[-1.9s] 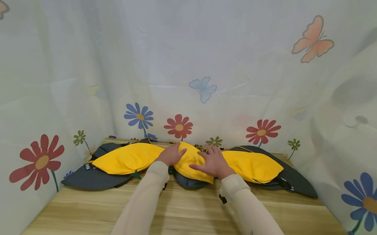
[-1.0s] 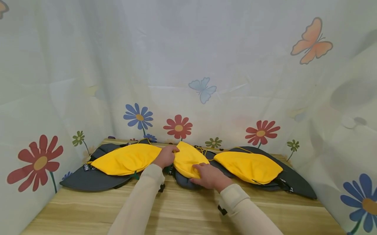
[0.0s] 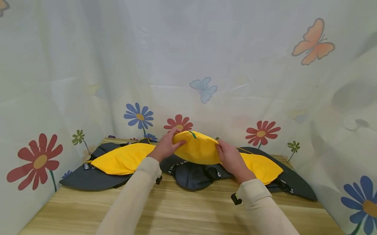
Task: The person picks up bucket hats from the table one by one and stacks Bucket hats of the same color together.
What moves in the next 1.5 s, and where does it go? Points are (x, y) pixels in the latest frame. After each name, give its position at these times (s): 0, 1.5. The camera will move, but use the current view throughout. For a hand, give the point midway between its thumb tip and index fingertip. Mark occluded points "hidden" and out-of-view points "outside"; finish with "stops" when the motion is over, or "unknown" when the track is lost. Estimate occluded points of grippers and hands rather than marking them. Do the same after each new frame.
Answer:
yellow bucket hat with green sprout: (198, 148) (198, 122)
left hand: (187, 137) (174, 121)
right hand: (217, 146) (228, 129)

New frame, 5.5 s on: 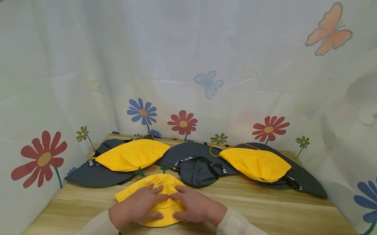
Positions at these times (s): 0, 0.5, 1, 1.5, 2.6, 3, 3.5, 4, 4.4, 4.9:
yellow bucket hat with green sprout: (256, 164) (256, 164) (256, 164) (256, 162) (249, 156) (253, 153) (258, 140) (261, 127) (253, 131) (243, 142)
left hand: (172, 204) (171, 205) (171, 205) (171, 205) (171, 204) (171, 204) (172, 203) (172, 203) (171, 202) (184, 173)
right hand: (174, 204) (200, 185) (241, 171) (255, 174) (261, 163) (266, 146) (272, 127) (276, 110) (266, 110) (251, 120)

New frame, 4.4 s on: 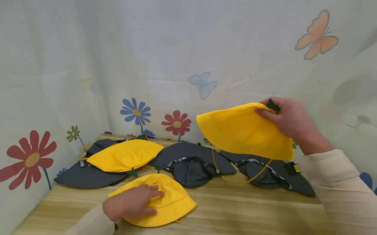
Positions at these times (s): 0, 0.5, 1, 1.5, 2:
yellow bucket hat with green sprout: (246, 131) (236, 141) (225, 152) (225, 152) (221, 138)
left hand: (165, 202) (178, 173) (195, 140) (198, 154) (190, 143)
right hand: (258, 111) (244, 120) (231, 129) (228, 131) (239, 137)

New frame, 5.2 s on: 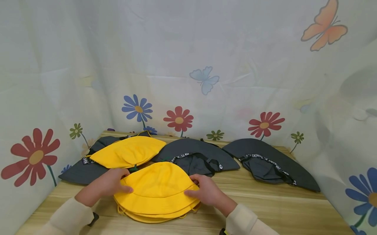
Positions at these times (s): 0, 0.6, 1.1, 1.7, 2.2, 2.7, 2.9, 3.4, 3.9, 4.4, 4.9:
yellow bucket hat with green sprout: (128, 151) (128, 151) (128, 151) (128, 151) (132, 154) (136, 151) (137, 147) (135, 149) (135, 138) (145, 121) (162, 110)
left hand: (137, 183) (166, 190) (163, 189) (129, 163) (128, 162) (125, 154) (126, 151) (121, 154) (118, 137) (125, 119) (138, 105)
right hand: (189, 183) (168, 188) (165, 192) (163, 194) stops

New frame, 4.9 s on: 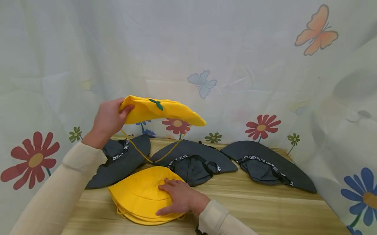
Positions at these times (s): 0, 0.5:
yellow bucket hat with green sprout: (160, 111) (181, 109)
left hand: (137, 108) (155, 109)

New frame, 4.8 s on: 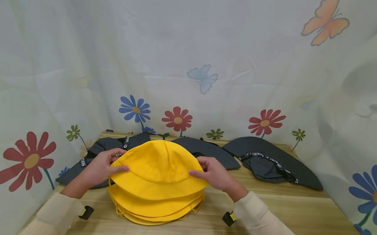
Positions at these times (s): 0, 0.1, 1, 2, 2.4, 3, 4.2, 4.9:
yellow bucket hat with green sprout: (159, 170) (158, 173) (156, 189) (153, 192) (153, 191) (149, 190) stops
dark gray bucket hat with lettered band: (272, 161) (272, 161) (272, 161) (272, 161) (272, 161) (272, 161) (270, 159) (273, 150)
left hand: (136, 160) (136, 162) (135, 175) (163, 192) (162, 189) (176, 187) unknown
right hand: (192, 170) (191, 171) (190, 180) unknown

